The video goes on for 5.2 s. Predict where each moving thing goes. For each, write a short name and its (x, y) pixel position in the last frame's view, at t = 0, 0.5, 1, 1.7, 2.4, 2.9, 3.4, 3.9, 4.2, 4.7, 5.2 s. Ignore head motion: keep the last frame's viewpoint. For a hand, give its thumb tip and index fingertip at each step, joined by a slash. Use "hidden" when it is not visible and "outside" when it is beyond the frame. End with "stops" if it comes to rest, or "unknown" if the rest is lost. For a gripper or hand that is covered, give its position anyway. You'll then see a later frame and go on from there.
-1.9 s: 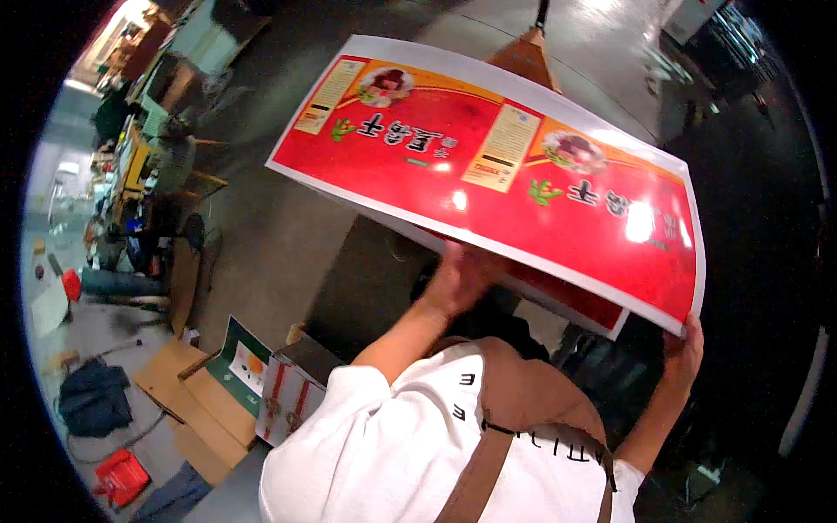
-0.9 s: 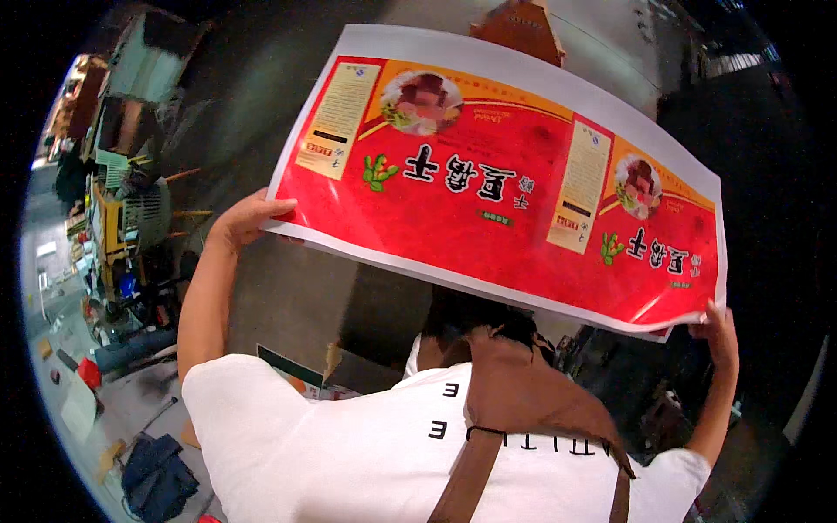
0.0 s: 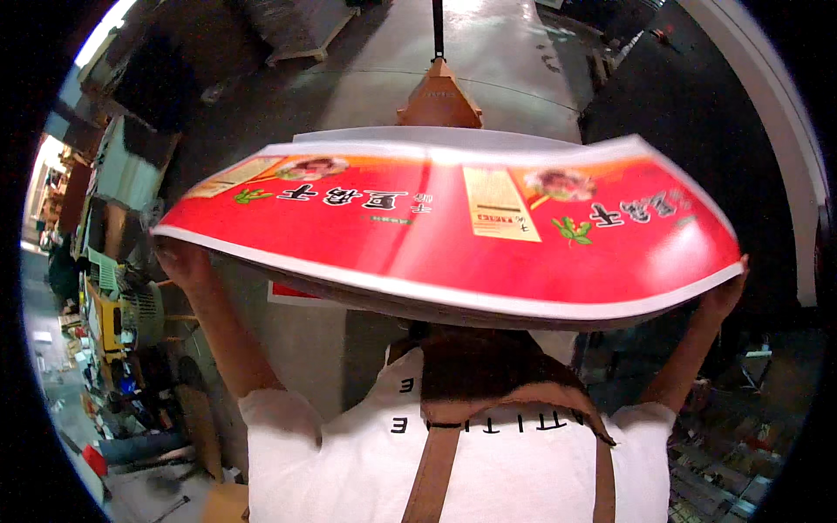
bundle of red printed packaging sheets: (451, 220) (435, 256) (462, 369) (499, 462) (641, 393) (685, 370) (708, 318) hidden hidden hidden hidden
bundle of red printed packaging sheets: hidden hidden hidden (416, 205) (416, 205) (416, 205) (416, 205) (416, 205) (408, 193) (407, 194) (383, 195)
left hand: (160, 232)/(168, 223) (219, 234)/(230, 230) (131, 132)/(155, 90) (532, 443)/(526, 419) (676, 363)/(666, 356) (708, 336)/(701, 334) (666, 338)/(673, 337) (475, 272)/(484, 255) (476, 273)/(485, 255) (488, 296)/(485, 296) (245, 248)/(259, 241)
right hand: (746, 261)/(734, 245) (674, 332)/(666, 318) (712, 374)/(721, 354) (569, 423)/(569, 416) (653, 387)/(646, 387) (698, 368)/(692, 371) (667, 369)/(664, 366) (555, 272)/(559, 271) (559, 271)/(563, 272) (566, 251)/(560, 252) (575, 260)/(573, 263)

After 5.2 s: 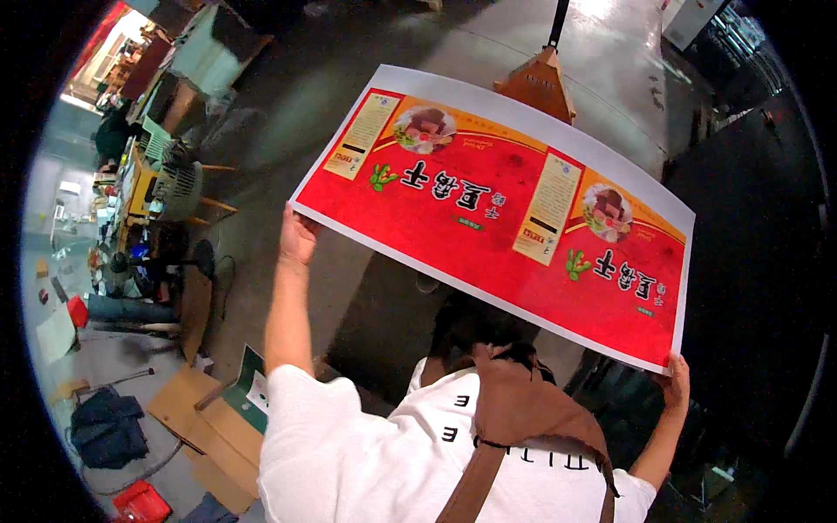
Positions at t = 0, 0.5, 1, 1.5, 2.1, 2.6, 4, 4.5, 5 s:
bundle of red printed packaging sheets: (504, 194) (498, 182) (511, 199) (516, 209) (615, 111) (704, 292) outside (641, 491) (679, 498)
left hand: (290, 200)/(312, 195) (313, 190)/(314, 192) (440, 125)/(439, 133) (425, 64)/(432, 66) (274, 23)/(290, 16) outside (609, 515)/(607, 502) (656, 461)/(656, 461) (691, 461)/(693, 457)
right hand: (674, 351)/(667, 349) (671, 322)/(665, 335) (612, 217)/(603, 222) (675, 191)/(667, 190) (751, 370)/(751, 362) (667, 492)/(671, 485) (566, 489)/(562, 485) (609, 468)/(610, 465) (666, 466)/(665, 465)

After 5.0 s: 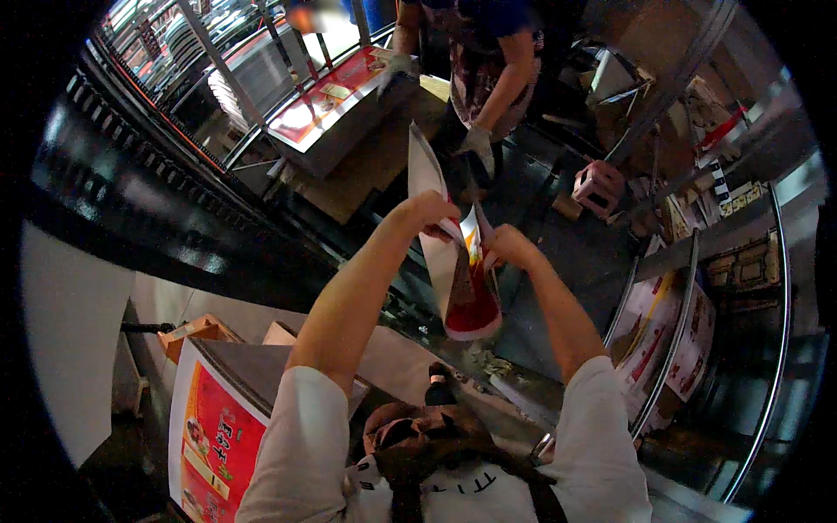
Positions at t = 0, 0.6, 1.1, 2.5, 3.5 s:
bundle of red printed packaging sheets: (471, 294) (467, 232) (328, 119) hidden hidden
bundle of red printed packaging sheets: (209, 464) (209, 464) (209, 464) (211, 471) (205, 484)
left hand: (448, 235)/(448, 228) (442, 154)/(437, 162) (313, 435)/(311, 421) (247, 521)/(243, 505) outside
right hand: (485, 255)/(485, 256) (517, 210)/(520, 217) (364, 372)/(369, 376) (254, 421)/(258, 415) (227, 433)/(244, 427)

